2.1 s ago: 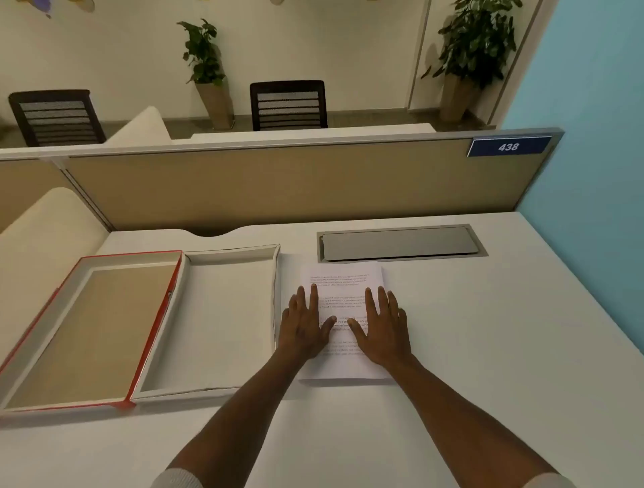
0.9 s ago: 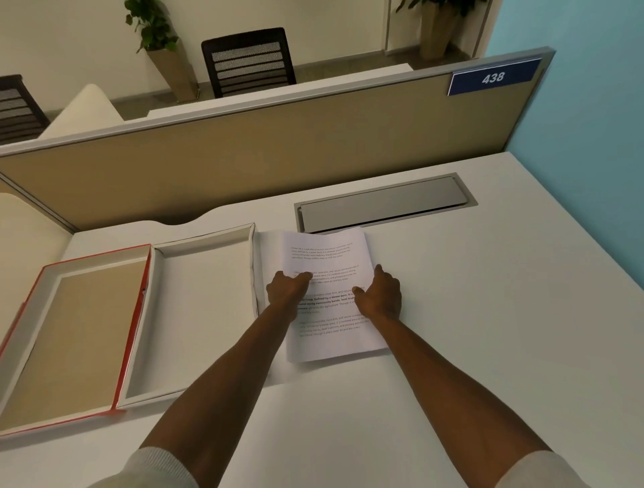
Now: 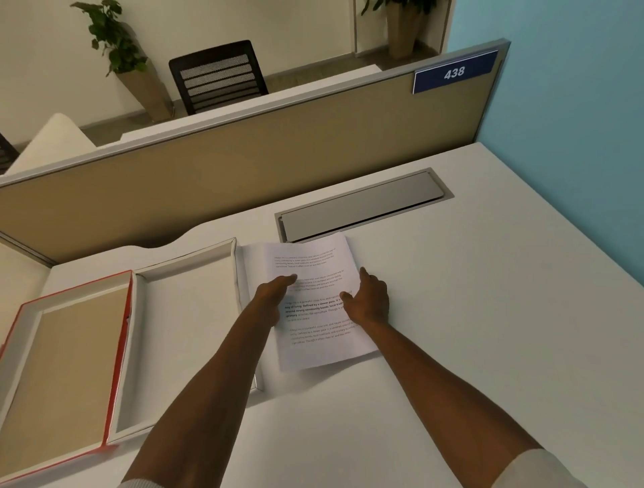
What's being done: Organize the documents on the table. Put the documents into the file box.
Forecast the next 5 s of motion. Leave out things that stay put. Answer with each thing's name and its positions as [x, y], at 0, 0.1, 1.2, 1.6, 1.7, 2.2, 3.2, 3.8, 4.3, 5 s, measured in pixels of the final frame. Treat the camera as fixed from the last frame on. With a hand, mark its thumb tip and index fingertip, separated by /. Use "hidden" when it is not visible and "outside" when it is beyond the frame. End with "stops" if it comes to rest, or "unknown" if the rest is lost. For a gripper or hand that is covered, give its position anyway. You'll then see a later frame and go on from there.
stack of printed white papers: [317, 301] [318, 302] [316, 291] [313, 295] [314, 293] [315, 298] [191, 332] [145, 330] [151, 336] [143, 343]
left hand: [295, 279]/[288, 281] [294, 282]/[290, 282] [270, 271]/[253, 252] [273, 269]/[262, 254] [282, 276]/[265, 259] [285, 302]/[267, 280] [147, 323]/[158, 321] [127, 324]/[139, 324] [141, 331]/[144, 330] [163, 345]/[156, 332]
right hand: [340, 292]/[363, 270] [339, 291]/[362, 270] [373, 238]/[371, 227] [371, 237]/[360, 234] [355, 254]/[362, 235] [346, 289]/[361, 261] [245, 313]/[251, 306] [197, 312]/[217, 305] [200, 322]/[221, 315] [188, 354]/[204, 323]

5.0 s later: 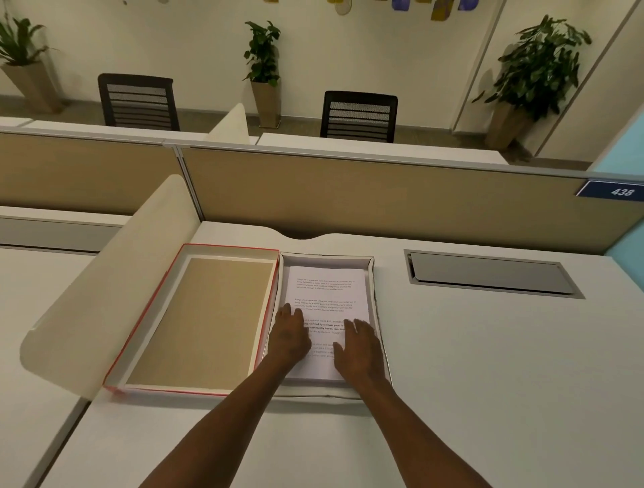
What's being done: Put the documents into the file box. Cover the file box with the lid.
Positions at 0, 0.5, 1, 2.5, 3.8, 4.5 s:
red-edged file box lid: [203, 318] [203, 318] [203, 318] [217, 302] [287, 300] [327, 316]
left hand: [309, 328]/[301, 313] [307, 340]/[300, 318] [213, 349]/[201, 331] [171, 306]/[162, 288] [213, 334]/[231, 327] [264, 324]/[268, 311]
right hand: [332, 344]/[347, 323] [317, 355]/[332, 337] [244, 388]/[249, 356] [211, 268]/[212, 275] [356, 298]/[344, 298] [384, 342]/[385, 329]

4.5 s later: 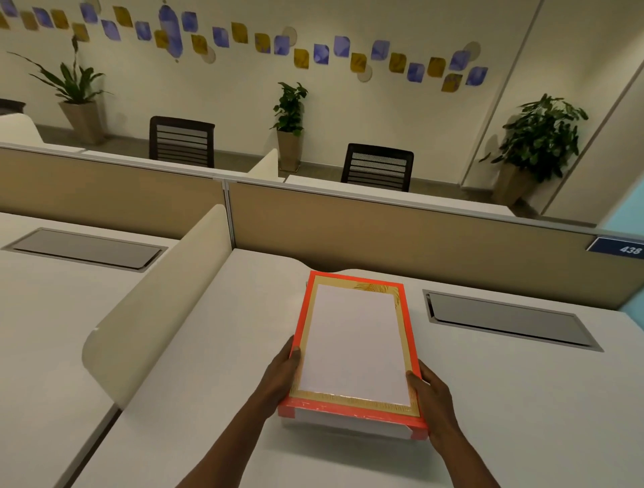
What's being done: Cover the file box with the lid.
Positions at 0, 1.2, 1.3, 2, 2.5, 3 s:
left hand: [298, 344]/[300, 334] [302, 374]/[296, 356] [301, 376]/[297, 357] [320, 412]/[291, 366] [320, 409]/[295, 358] [321, 398]/[300, 355]
right hand: [410, 373]/[410, 361] [406, 388]/[411, 376] [406, 392]/[412, 380] [392, 418]/[417, 390] [385, 419]/[412, 385] [376, 410]/[397, 378]

